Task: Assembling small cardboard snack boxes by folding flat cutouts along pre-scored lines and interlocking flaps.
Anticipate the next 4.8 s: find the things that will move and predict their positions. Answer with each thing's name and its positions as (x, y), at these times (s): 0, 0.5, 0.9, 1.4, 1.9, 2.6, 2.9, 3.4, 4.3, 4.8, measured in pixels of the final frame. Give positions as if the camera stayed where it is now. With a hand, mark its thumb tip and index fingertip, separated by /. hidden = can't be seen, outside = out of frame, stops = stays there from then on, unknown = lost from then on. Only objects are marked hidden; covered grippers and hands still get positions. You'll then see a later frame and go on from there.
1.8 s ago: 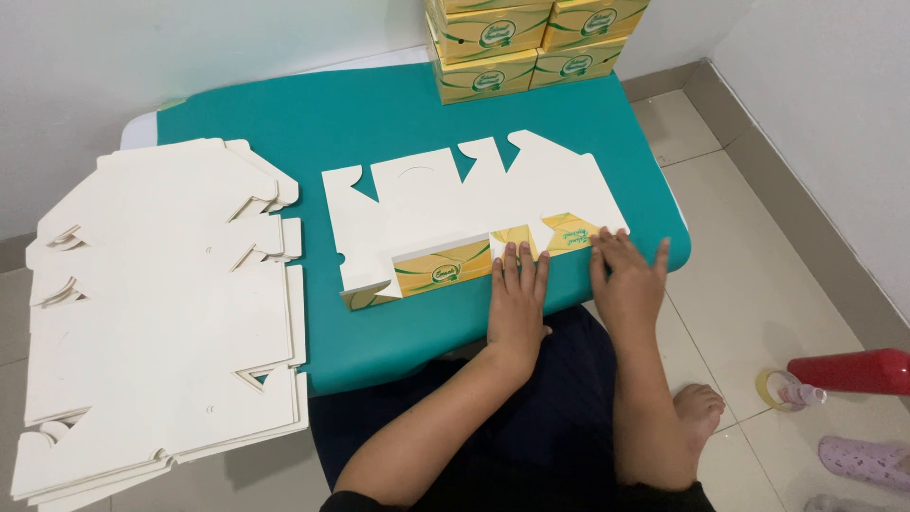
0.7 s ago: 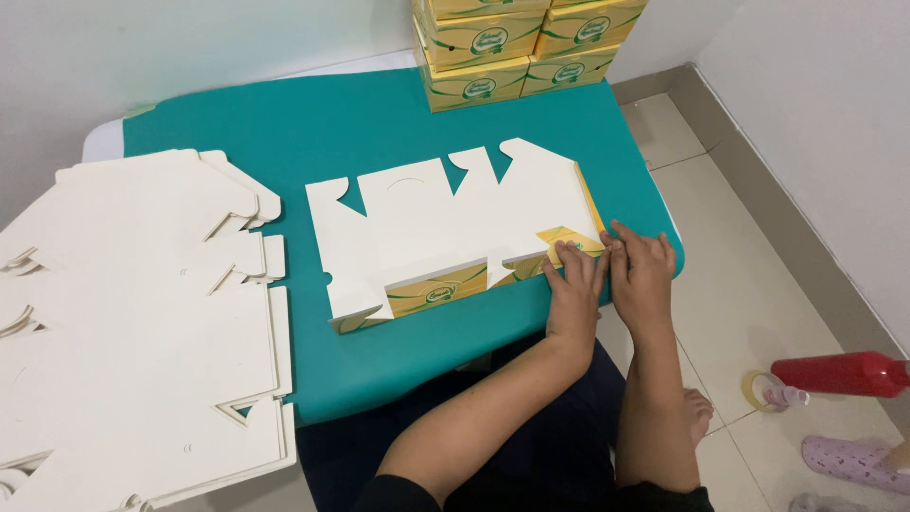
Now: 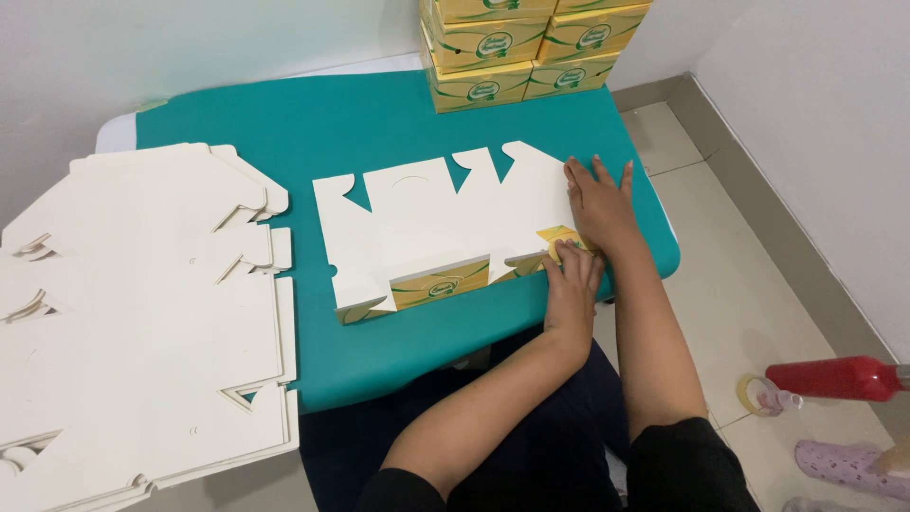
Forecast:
yellow and white cardboard snack box: (455, 228) (470, 251) (508, 275) (495, 246) (478, 242) (479, 237) (483, 240) (485, 237) (483, 229) (487, 227)
left hand: (591, 313)/(586, 255) (614, 323)/(607, 323) (543, 409)/(551, 399) (330, 284)/(303, 264) (367, 324)/(332, 292) (443, 357)/(391, 299) (453, 384)/(403, 299) (489, 369)/(436, 292) (496, 342)/(444, 280) (504, 369)/(449, 281)
right hand: (571, 181)/(569, 162) (618, 221)/(617, 211) (550, 304)/(538, 275) (497, 353)/(478, 313) (417, 282)/(423, 269) (430, 322)/(425, 296) (408, 331)/(404, 300) (489, 338)/(478, 294) (473, 274)/(476, 267) (485, 294)/(473, 275)

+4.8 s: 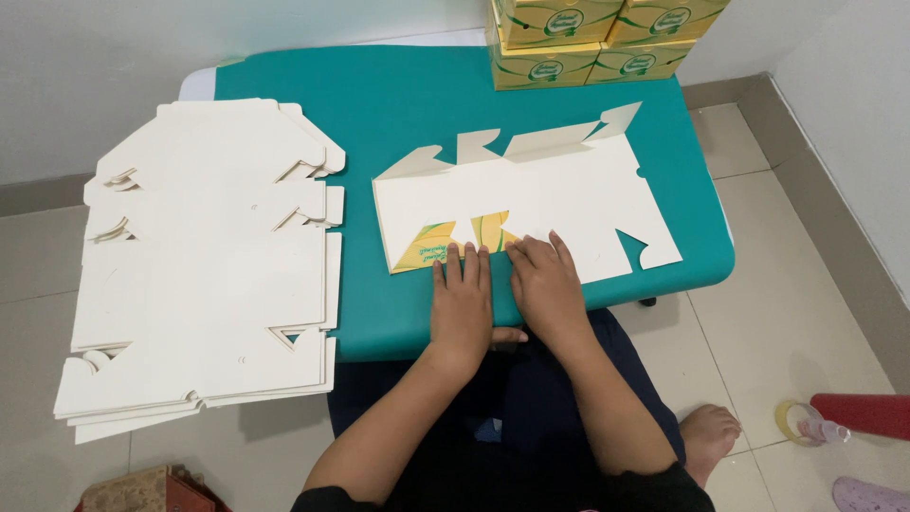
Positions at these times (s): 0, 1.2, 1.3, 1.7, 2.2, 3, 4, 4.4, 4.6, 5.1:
yellow and white cardboard snack box: (526, 201) (520, 207) (522, 204) (491, 212) (490, 207) (492, 208) (485, 208) (487, 200) stops
left hand: (529, 343)/(482, 253) (567, 314)/(526, 237) (564, 308)/(522, 238) (533, 325)/(493, 254) (543, 334)/(505, 253) (542, 329)/(504, 254) (597, 322)/(582, 255) (550, 237)/(556, 196) (537, 237)/(544, 211) (533, 237)/(547, 210)
right hand: (517, 266)/(507, 247) (564, 303)/(563, 265) (563, 291)/(558, 264) (542, 238)/(566, 215) (524, 265)/(522, 248) (583, 273)/(586, 251) (610, 220)/(633, 222) (627, 228)/(625, 217) (584, 235)/(593, 213) (591, 218)/(596, 208)

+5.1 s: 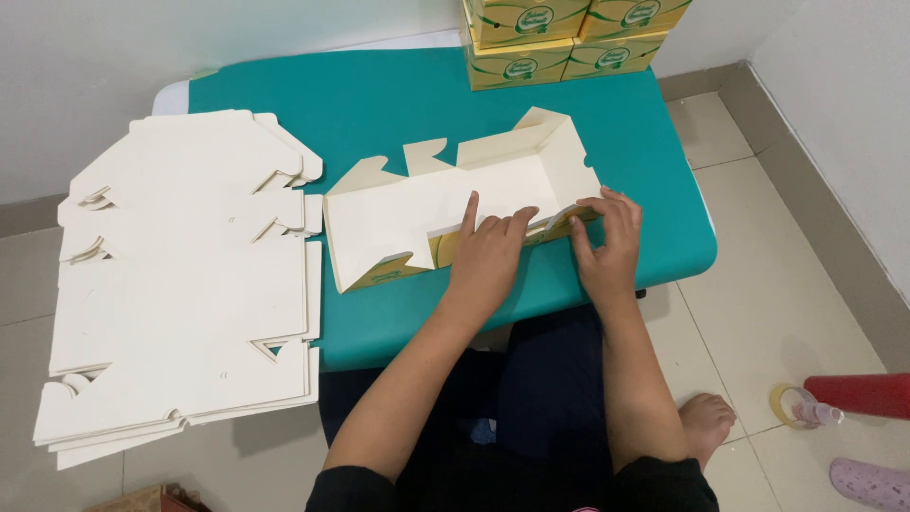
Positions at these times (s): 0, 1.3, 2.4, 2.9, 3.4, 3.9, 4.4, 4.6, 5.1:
yellow and white cardboard snack box: (464, 199) (444, 196) (452, 174) (480, 200) (484, 168) (556, 158) (535, 119) (530, 121) (529, 127)
left hand: (517, 235)/(530, 208) (453, 256)/(443, 255) (482, 243)/(481, 227) (489, 268)/(491, 264) (504, 277)/(473, 212) (489, 210)/(485, 206) (486, 184)/(492, 170) (483, 182)/(486, 170) (479, 187)/(479, 174)
right hand: (574, 214)/(577, 204) (515, 238)/(510, 235) (508, 235)/(500, 232) (598, 204)/(597, 184) (544, 241)/(533, 212) (521, 218)/(517, 210) (526, 175)/(519, 168) (517, 173)/(510, 164) (527, 171)/(519, 161)

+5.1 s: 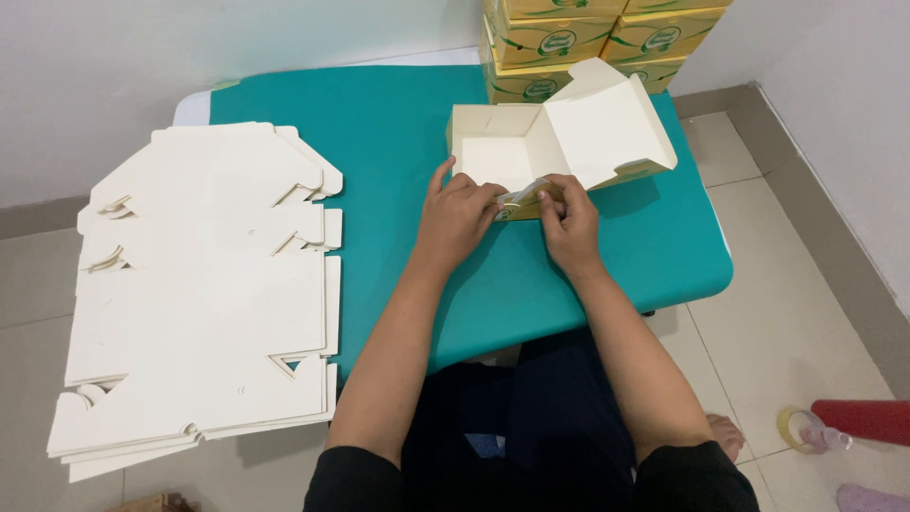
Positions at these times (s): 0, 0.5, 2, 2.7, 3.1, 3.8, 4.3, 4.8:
yellow and white cardboard snack box: (552, 148) (542, 147) (546, 142) (509, 186) (507, 172) (434, 110) (434, 132) (440, 130)
left hand: (498, 205)/(499, 193) (499, 205)/(493, 193) (498, 217)/(511, 173) (446, 169)/(445, 142) (444, 169)/(447, 138) (364, 104)/(373, 75) (386, 117)/(375, 89) (389, 123)/(377, 89)
right hand: (548, 191)/(540, 182) (523, 203)/(508, 185) (521, 206)/(505, 194) (551, 208)/(547, 222) (560, 176)/(560, 152) (509, 87)/(479, 89) (498, 100)/(487, 90) (500, 105)/(489, 92)

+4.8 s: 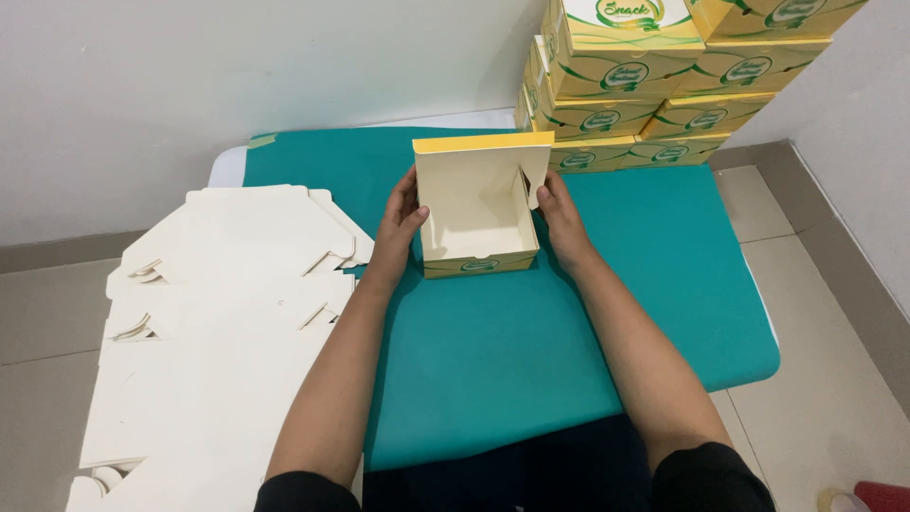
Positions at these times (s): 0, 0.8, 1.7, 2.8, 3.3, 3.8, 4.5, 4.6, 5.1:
left hand: (432, 205)/(419, 165) (423, 208)/(416, 168) (412, 208)/(410, 160) (438, 210)/(426, 169) (429, 207)/(420, 169) (432, 213)/(418, 169) stops
right hand: (545, 186)/(530, 166) (546, 195)/(530, 165) (526, 198)/(535, 150) (511, 223)/(509, 184) (533, 195)/(517, 168) (516, 208)/(531, 156) (544, 220)/(549, 217) (545, 221)/(546, 221) (537, 228)/(538, 230)

